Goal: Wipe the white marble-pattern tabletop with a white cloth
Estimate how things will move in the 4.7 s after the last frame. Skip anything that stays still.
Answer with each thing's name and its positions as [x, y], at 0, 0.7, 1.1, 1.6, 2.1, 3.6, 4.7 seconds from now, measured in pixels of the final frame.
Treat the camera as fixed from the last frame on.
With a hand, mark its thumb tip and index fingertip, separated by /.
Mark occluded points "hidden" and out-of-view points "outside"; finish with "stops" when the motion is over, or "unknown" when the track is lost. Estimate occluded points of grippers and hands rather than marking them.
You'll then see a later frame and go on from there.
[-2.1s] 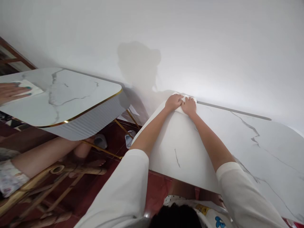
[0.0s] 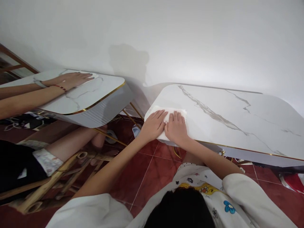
folded white cloth: [168, 123] [182, 109] [184, 96] [186, 89] [192, 89] [185, 122] [193, 109]
left hand: [164, 122]/[170, 113] [179, 109]/[183, 104] [182, 94]/[185, 91] [184, 88]/[186, 85] [189, 87]/[192, 85] [183, 121]/[186, 113] [191, 109]/[194, 104]
right hand: [167, 123]/[171, 113] [183, 110]/[184, 105] [185, 94]/[186, 93] [187, 88]/[187, 85] [193, 88]/[193, 86] [187, 123]/[189, 113] [195, 110]/[195, 104]

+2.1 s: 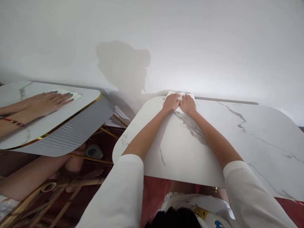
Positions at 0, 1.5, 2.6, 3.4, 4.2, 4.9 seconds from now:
folded white cloth: [181, 101] [169, 150] [180, 130] [183, 102] [187, 102] [187, 117]
left hand: [178, 100]/[180, 96] [166, 150]/[171, 136] [178, 130]/[181, 122] [181, 102]/[182, 95] [186, 101]/[186, 94] [185, 118]/[185, 109]
right hand: [182, 101]/[182, 98] [171, 153]/[174, 137] [183, 131]/[182, 122] [184, 102]/[184, 95] [190, 102]/[190, 95] [189, 119]/[190, 110]

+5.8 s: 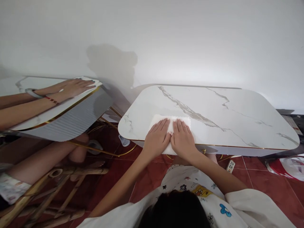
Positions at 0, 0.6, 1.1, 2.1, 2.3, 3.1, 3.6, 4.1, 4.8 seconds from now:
folded white cloth: [171, 132] [182, 127] [184, 103] [185, 89] [189, 88] [190, 101] [189, 118] [189, 131] [197, 111]
left hand: [169, 132]/[171, 118] [182, 127]/[183, 116] [182, 102]/[183, 96] [184, 87]/[185, 85] [189, 87]/[190, 85] [189, 100]/[189, 94] [188, 117]/[188, 108] [190, 132]/[191, 119] [197, 110]/[197, 103]
right hand: [172, 133]/[173, 121] [184, 128]/[185, 117] [185, 103]/[185, 97] [187, 87]/[186, 84] [192, 87]/[190, 84] [192, 100]/[192, 94] [191, 117]/[191, 108] [194, 133]/[192, 121] [200, 111]/[199, 104]

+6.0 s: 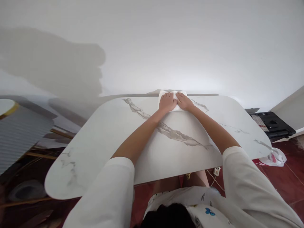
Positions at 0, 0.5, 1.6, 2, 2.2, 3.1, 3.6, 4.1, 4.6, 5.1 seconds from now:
folded white cloth: [173, 100] [177, 105] [180, 146] [182, 149] [188, 148] [181, 108] [180, 101] [185, 99] [189, 105] [191, 113]
left hand: [174, 99]/[174, 95] [178, 104]/[177, 98] [182, 147]/[179, 133] [181, 149]/[181, 136] [188, 148]/[187, 136] [181, 108]/[181, 104] [180, 100]/[180, 97] [185, 99]/[185, 96] [190, 104]/[189, 100] [191, 113]/[191, 108]
right hand: [177, 99]/[175, 94] [181, 104]/[179, 98] [186, 147]/[182, 133] [187, 147]/[183, 134] [192, 146]/[187, 133] [185, 107]/[182, 103] [184, 99]/[181, 96] [189, 98]/[186, 95] [193, 103]/[191, 99] [195, 111]/[193, 105]

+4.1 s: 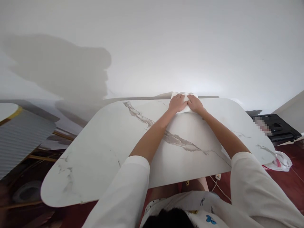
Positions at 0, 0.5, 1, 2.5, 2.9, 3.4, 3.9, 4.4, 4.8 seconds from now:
folded white cloth: [185, 102] [189, 107] [191, 116] [202, 153] [199, 134] [192, 117] [185, 106] [190, 103] [195, 105]
left hand: [185, 101]/[185, 98] [190, 107]/[190, 103] [191, 116]/[191, 111] [205, 155]/[201, 140] [202, 134]/[199, 127] [193, 116]/[192, 112] [189, 106]/[187, 103] [191, 102]/[191, 100] [194, 104]/[195, 100]
right hand: [189, 101]/[186, 97] [194, 106]/[192, 102] [195, 114]/[193, 108] [209, 151]/[203, 137] [205, 132]/[200, 123] [196, 114]/[192, 107] [191, 105]/[187, 99] [194, 101]/[192, 96] [198, 103]/[196, 99]

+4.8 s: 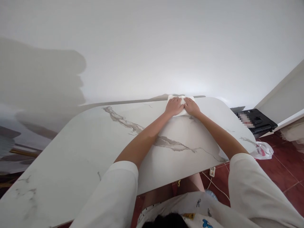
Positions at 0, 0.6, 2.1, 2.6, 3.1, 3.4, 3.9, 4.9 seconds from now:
folded white cloth: [182, 105] [188, 114] [199, 145] [196, 126] [189, 112] [186, 108] [186, 104] [197, 111]
left hand: [181, 104]/[182, 100] [188, 114]/[187, 110] [202, 146]/[198, 133] [198, 125]/[195, 119] [191, 111]/[189, 108] [188, 106]/[187, 105] [189, 102]/[187, 100] [199, 111]/[196, 106]
right hand: [185, 103]/[183, 99] [191, 113]/[188, 107] [205, 143]/[199, 131] [201, 123]/[196, 115] [194, 110]/[190, 104] [191, 105]/[187, 100] [191, 101]/[187, 97] [201, 109]/[197, 104]

